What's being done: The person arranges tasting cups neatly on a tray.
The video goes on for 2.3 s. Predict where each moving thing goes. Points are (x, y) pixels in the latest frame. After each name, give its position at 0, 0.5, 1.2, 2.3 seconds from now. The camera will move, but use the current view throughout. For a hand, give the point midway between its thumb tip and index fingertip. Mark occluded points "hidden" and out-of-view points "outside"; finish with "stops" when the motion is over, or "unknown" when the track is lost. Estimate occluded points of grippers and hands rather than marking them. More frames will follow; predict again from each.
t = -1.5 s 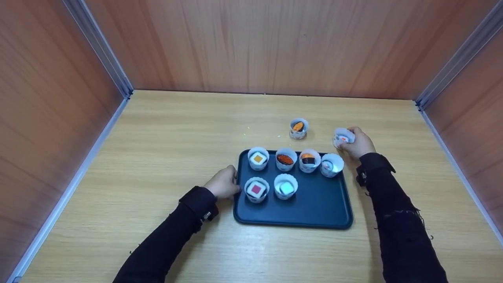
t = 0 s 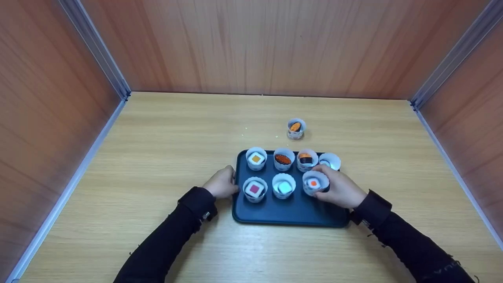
right hand: (308, 183) (305, 188) (310, 166) (293, 115)

